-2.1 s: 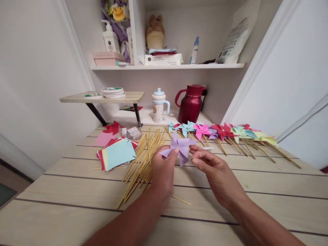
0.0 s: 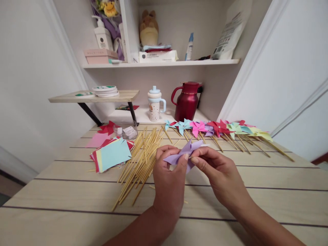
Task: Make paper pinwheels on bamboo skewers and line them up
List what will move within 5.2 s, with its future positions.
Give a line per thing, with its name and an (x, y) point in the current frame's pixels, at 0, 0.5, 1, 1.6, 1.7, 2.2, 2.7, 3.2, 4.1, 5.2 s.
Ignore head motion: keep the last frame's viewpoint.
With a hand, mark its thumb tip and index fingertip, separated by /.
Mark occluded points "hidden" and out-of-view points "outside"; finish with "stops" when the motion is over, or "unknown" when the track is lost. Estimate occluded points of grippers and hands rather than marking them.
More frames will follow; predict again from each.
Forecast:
purple paper pinwheel: (186, 154) (188, 154) (190, 155) (191, 156) (192, 156) (192, 153) (194, 154) (197, 155) (201, 156) (213, 169)
left hand: (185, 155)/(184, 154) (184, 156)/(185, 155) (185, 157)/(188, 158) (182, 158)/(185, 158) (182, 158)/(186, 158) (183, 155)/(187, 154) (185, 156)/(190, 155) (188, 154)/(193, 155) (191, 155)/(195, 155) (186, 163)/(205, 166)
right hand: (193, 158)/(192, 160) (193, 157)/(194, 161) (194, 156)/(196, 159) (194, 156)/(198, 160) (194, 156)/(198, 160) (196, 156)/(198, 159) (198, 154)/(206, 156) (200, 152)/(208, 135) (201, 154)/(201, 151) (209, 162)/(213, 154)

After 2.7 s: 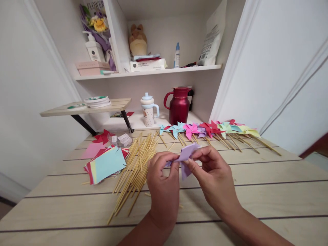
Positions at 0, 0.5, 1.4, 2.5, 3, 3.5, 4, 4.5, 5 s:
purple paper pinwheel: (183, 158) (187, 159) (190, 160) (199, 173) (203, 177) (200, 179) stops
left hand: (176, 160)/(180, 159) (178, 159)/(182, 159) (181, 159)/(184, 160) (175, 168)/(191, 170) (185, 170)/(197, 172) (183, 171)/(195, 171) (183, 170)/(195, 170) (180, 175)/(195, 174) (178, 172)/(194, 171)
right hand: (187, 158)/(194, 159) (188, 156)/(197, 139) (189, 158)/(190, 155) (198, 165)/(199, 158) (196, 172)/(203, 162) (203, 173)/(200, 177) (202, 172)/(198, 176) (200, 174)/(197, 176) (203, 173)/(196, 174)

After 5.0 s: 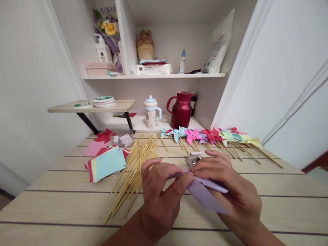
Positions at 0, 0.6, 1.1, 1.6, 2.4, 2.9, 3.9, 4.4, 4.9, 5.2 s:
purple paper pinwheel: (199, 184) (200, 179) (198, 182) (200, 181) (196, 176) (207, 154) (200, 158) (199, 158) stops
left hand: (179, 177)/(194, 177) (187, 178)/(194, 173) (196, 187)/(200, 181) (187, 182)/(200, 181) (187, 175)/(198, 176) (178, 170)/(180, 156) (145, 158)/(146, 160) (147, 161)/(149, 163) (144, 161)/(145, 160) (147, 163)/(145, 163)
right hand: (202, 179)/(196, 180) (207, 175)/(202, 177) (208, 179)/(202, 181) (214, 182)/(206, 182) (205, 175)/(202, 176) (209, 157)/(211, 152) (199, 157)/(201, 156) stops

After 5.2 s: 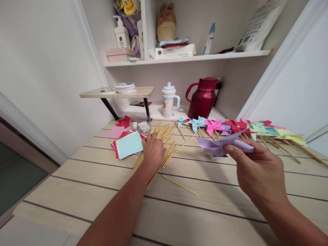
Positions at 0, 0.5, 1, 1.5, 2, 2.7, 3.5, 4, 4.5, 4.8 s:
purple paper pinwheel: (223, 144) (219, 146) (227, 141) (235, 137) (228, 139) (246, 136) (242, 137) (238, 137) (235, 138) (238, 138)
bamboo skewer: hidden hidden hidden (199, 154) (198, 162) (195, 152) (192, 156) (182, 150) (178, 146) (180, 143)
left hand: (164, 148)/(163, 148) (159, 145)/(161, 147) (164, 142)/(164, 145) (197, 156)/(194, 160) (201, 165)/(203, 155) (199, 151)/(200, 152) (198, 147)/(203, 150) (186, 139)/(191, 140) (181, 134)/(184, 139) (184, 136)/(186, 140)

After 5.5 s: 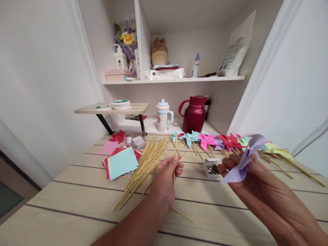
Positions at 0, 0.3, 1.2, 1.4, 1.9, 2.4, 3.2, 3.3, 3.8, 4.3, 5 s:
purple paper pinwheel: (245, 160) (246, 160) (228, 184) (220, 184) (214, 184) (212, 184) (213, 184) (213, 184) (215, 182) (216, 176) (221, 177)
bamboo skewer: (175, 163) (178, 159) (189, 161) (191, 163) (197, 167) (198, 167) (197, 164) (197, 164) (196, 165) (194, 166) (201, 167)
left hand: (181, 156)/(181, 159) (183, 157)/(183, 160) (188, 164)/(192, 164) (190, 167)/(193, 165) (193, 170)/(197, 168) (193, 171)/(198, 170) (191, 169)/(198, 171) (190, 169)/(198, 171) (194, 168)/(200, 176) (190, 170)/(194, 170) (194, 169)/(199, 174)
right hand: (247, 153)/(245, 153) (247, 153)/(247, 155) (228, 181)/(228, 185) (221, 182)/(223, 185) (217, 183)/(221, 187) (216, 184)/(218, 187) (217, 182)/(219, 186) (217, 181)/(219, 186) (219, 181)/(220, 185) (222, 175)/(223, 178) (231, 177)/(225, 175)

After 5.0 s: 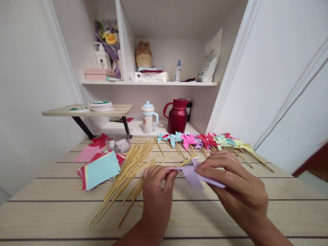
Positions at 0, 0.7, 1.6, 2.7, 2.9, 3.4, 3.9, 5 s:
purple paper pinwheel: (195, 175) (199, 179) (205, 186) (209, 183) (209, 182) (212, 183) (213, 185) (210, 182)
bamboo skewer: (180, 167) (184, 169) (183, 171) (185, 172) (184, 172) (184, 173) (185, 175) (187, 176)
left hand: (174, 170)/(178, 174) (175, 173)/(182, 175) (175, 172)/(183, 174) (174, 173)/(183, 175) (175, 174)/(183, 174) (173, 174)/(183, 171) (172, 176)/(181, 171) (172, 178)/(182, 174)
right hand: (204, 174)/(197, 174) (210, 175)/(203, 177) (212, 181)/(204, 181) (218, 178)/(211, 179) (217, 178)/(210, 178) (220, 180)/(214, 181) (218, 180)/(213, 181) (217, 177)/(211, 175)

